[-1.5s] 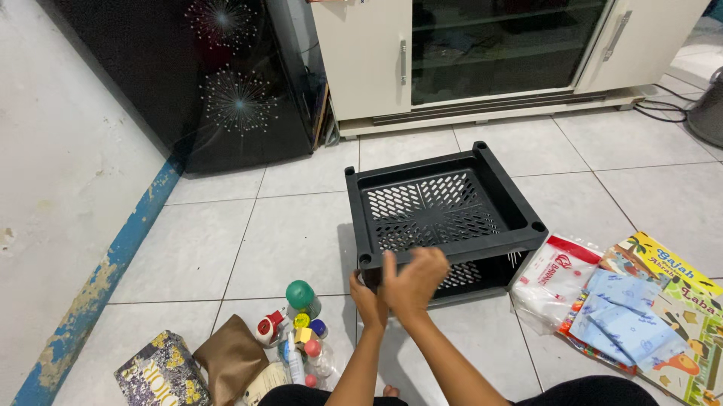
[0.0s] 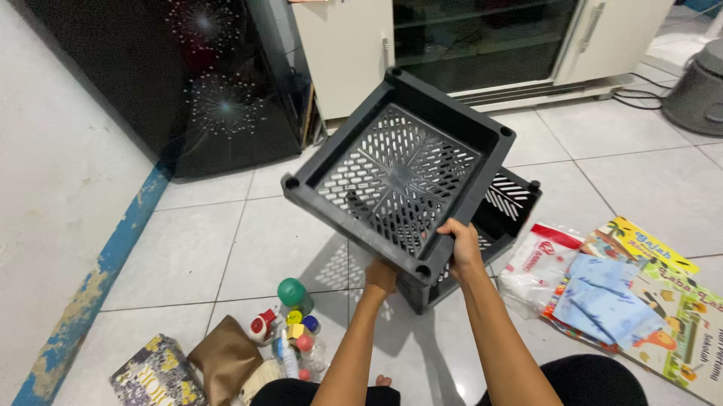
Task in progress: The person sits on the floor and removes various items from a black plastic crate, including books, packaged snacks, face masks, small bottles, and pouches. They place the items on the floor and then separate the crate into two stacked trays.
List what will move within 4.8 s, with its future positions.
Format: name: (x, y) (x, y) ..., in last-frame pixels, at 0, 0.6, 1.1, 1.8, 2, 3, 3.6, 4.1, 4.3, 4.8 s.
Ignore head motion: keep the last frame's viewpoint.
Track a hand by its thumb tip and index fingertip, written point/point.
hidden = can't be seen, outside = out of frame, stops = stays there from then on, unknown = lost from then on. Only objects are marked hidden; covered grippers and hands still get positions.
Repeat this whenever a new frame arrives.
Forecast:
black plastic tray: (400, 178) (437, 178) (471, 197) (494, 181) (502, 184) (500, 204) stops
black crate base with side panels: (480, 231) (361, 240) (344, 215) (350, 216) (350, 216) (350, 216) (362, 209) (360, 203) (362, 207) (360, 235)
red and white plastic packet: (539, 266) (539, 266) (539, 266) (539, 266) (564, 275) (589, 274) stops
left hand: (399, 264)/(390, 258) (382, 246)/(385, 254) (356, 246)/(373, 247) (447, 226)/(427, 231) (452, 236)/(432, 239) (436, 264)/(416, 269) (333, 251)/(315, 218) (366, 246)/(361, 219) (351, 255)/(347, 231) (412, 247)/(415, 235)
right hand: (443, 229)/(437, 225) (484, 238)/(474, 226) (518, 248)/(510, 231) (547, 247)/(517, 245) (562, 253)/(537, 252) (491, 254)/(510, 234) (382, 253)/(371, 228) (381, 227)/(391, 210) (381, 229)/(387, 213) (412, 225)/(443, 208)

